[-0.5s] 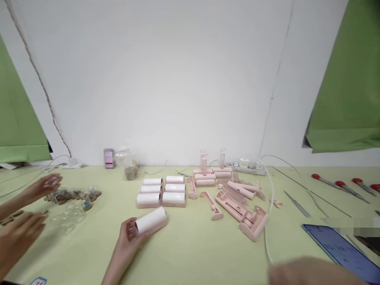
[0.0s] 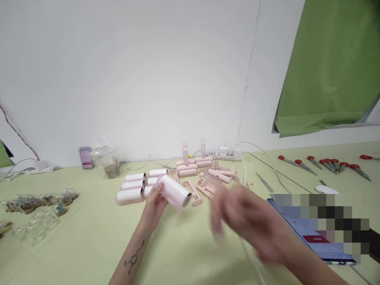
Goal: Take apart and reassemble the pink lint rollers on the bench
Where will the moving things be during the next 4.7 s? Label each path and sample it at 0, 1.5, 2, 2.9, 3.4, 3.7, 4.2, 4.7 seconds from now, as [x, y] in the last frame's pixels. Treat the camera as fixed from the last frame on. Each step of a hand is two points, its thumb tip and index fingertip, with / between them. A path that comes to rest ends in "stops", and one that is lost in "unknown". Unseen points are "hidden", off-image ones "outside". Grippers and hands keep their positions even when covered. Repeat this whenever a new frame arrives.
white lint roll: [176, 192] [204, 216] [203, 233] [192, 211] [195, 202] [167, 194] [160, 191] [178, 201]
pink roller frame: [174, 175] [174, 175] [174, 175] [174, 175] [174, 175] [174, 175] [180, 170] [186, 199]
pink roller spindle: hidden [193, 215] [194, 240] [185, 211] [193, 220] [167, 211] [164, 206] [183, 217]
left hand: [163, 183]/[167, 180] [185, 208]/[187, 195] [186, 208]/[196, 201] [184, 220]/[187, 202] [182, 195]/[180, 183] [166, 181]/[168, 178] [155, 182]/[155, 177] [172, 189]/[170, 186]

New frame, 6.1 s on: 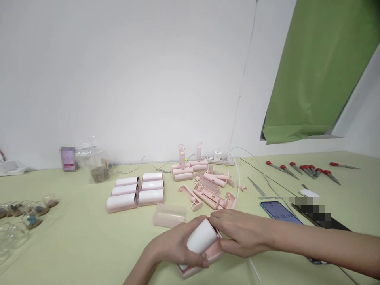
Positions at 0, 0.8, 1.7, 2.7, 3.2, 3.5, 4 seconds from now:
white lint roll: [201, 239] [196, 230] [185, 229] [188, 236] stops
translucent pink roller cover: [169, 216] [169, 216] [188, 239] [187, 242] stops
pink roller frame: [211, 254] [207, 237] [185, 218] [187, 225] stops
translucent pink handle: hidden hidden hidden [205, 180] [194, 201] [188, 207] [188, 208]
left hand: [210, 269]/[214, 227] [202, 249]/[205, 218] [180, 245]/[177, 220] stops
right hand: [225, 241]/[217, 240] [212, 226]/[207, 219] [174, 217]/[168, 208] [203, 185]/[204, 182] [195, 195]/[192, 183] [190, 207]/[184, 196] [190, 212]/[184, 204]

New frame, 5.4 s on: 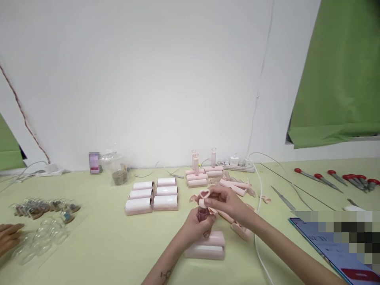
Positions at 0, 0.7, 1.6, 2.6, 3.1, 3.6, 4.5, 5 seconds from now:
white lint roll: [205, 250] [206, 249] [207, 252] [196, 190] stops
white lint roll: [138, 205] [138, 205] [138, 205] [138, 205] [138, 216] [162, 217] [220, 220] [216, 233]
translucent pink roller cover: [205, 256] [206, 256] [208, 257] [196, 194] [199, 193] stops
translucent pink roller cover: [138, 211] [138, 211] [138, 211] [138, 212] [138, 225] [199, 226] [194, 233] [194, 233]
pink roller frame: [208, 239] [208, 239] [209, 240] [196, 184] stops
translucent pink handle: [203, 218] [206, 226] [206, 222] [196, 173] stops
pink heart-shaped cap: [204, 197] [204, 205] [205, 201] [196, 161] stops
pink roller spindle: hidden hidden hidden hidden hidden hidden [214, 243] [216, 258]
left hand: [218, 215]/[208, 225] [214, 223]/[212, 218] [207, 201]/[208, 217] [139, 212]/[128, 205] [137, 216]/[126, 209] [205, 202]/[202, 206] [210, 222]/[202, 208] [196, 198]/[200, 195]
right hand: [203, 198]/[199, 199] [203, 207]/[203, 211] [193, 203]/[186, 218] [191, 158]/[190, 157] [199, 226]/[193, 218] unknown

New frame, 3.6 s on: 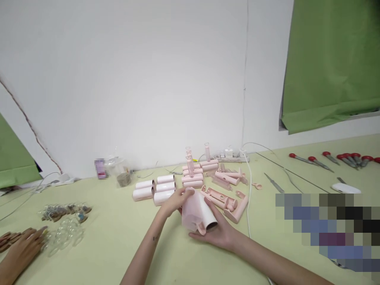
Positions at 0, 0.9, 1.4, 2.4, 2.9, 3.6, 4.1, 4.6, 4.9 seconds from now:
white lint roll: [158, 210] [206, 207] [203, 216] [182, 193] [177, 195] [175, 193] [193, 199] [189, 195] [188, 195]
translucent pink roller cover: [191, 214] [182, 220] stops
pink roller spindle: hidden [203, 226] [203, 238] [214, 199] [217, 196] [220, 192] [211, 198] [204, 192] [203, 188]
left hand: [195, 193]/[194, 197] [198, 209]/[193, 199] [186, 190]/[191, 187] [174, 190]/[173, 184] [172, 195]/[173, 187] [173, 189]/[176, 190] [192, 201]/[188, 194] [188, 199]/[184, 193] [187, 198]/[182, 193]

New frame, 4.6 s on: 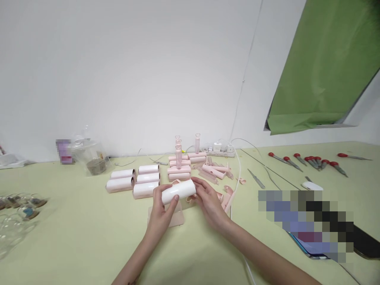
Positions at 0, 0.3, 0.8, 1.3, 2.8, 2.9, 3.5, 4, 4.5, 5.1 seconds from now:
white lint roll: [179, 192] [177, 191] [177, 191] [180, 191] [166, 198] [167, 201] [184, 208] [185, 234] [186, 259] [180, 253]
pink roller frame: [209, 192] [209, 192] [209, 192] [209, 192] [211, 175] [200, 192] [195, 208] [194, 241] [197, 269] [192, 254]
pink roller spindle: [194, 187] [193, 183] [193, 181] [194, 182] [173, 212] [175, 213] hidden hidden hidden hidden
left hand: [175, 195]/[171, 187] [174, 194]/[168, 187] [173, 196]/[166, 188] [173, 198]/[171, 189] [169, 182]/[166, 179] [170, 183]/[168, 180] [190, 195]/[179, 180] [195, 260]/[191, 214] outside/[197, 233] [186, 271]/[191, 242]
right hand: [194, 185]/[193, 179] [196, 183]/[191, 175] [195, 190]/[193, 174] [177, 216]/[193, 174] [202, 163]/[201, 167] [196, 174]/[192, 178] [194, 190]/[192, 187] [198, 239]/[199, 231] [205, 264]/[202, 255] [198, 261]/[198, 245]

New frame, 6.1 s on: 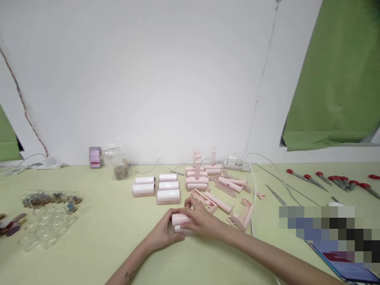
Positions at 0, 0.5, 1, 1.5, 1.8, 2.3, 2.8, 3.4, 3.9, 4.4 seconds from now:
white lint roll: [186, 227] [193, 230] [194, 229] [193, 232] [196, 235] [199, 238] [202, 237] [200, 238] [200, 237] [203, 238]
translucent pink roller cover: [186, 233] [193, 235] [194, 235] [194, 236] [198, 240] [200, 245] [203, 243] [201, 243] [200, 242] [203, 243]
pink roller frame: [184, 218] [192, 220] [192, 220] [190, 223] [189, 227] [198, 226] [204, 226] [203, 227] [201, 227] [205, 228]
translucent pink handle: [225, 188] [226, 189] [195, 206] [192, 206] [195, 206] [195, 211] [196, 206] [197, 207] [199, 213] [200, 214]
left hand: [184, 238]/[182, 213] [184, 237]/[187, 214] [187, 239]/[184, 218] [187, 241]/[183, 222] [193, 250]/[181, 232] [199, 212]/[189, 187] [210, 199]/[198, 207] [209, 202]/[200, 208] [209, 213]/[201, 210] [198, 191]/[201, 210]
right hand: [183, 223]/[177, 212] [219, 186]/[219, 183] [196, 198]/[197, 198] [189, 206]/[197, 204] [190, 207]/[197, 208] [235, 193]/[229, 193] [201, 202]/[203, 202] [197, 196]/[198, 196] [192, 197]/[197, 198] [188, 202]/[178, 211]

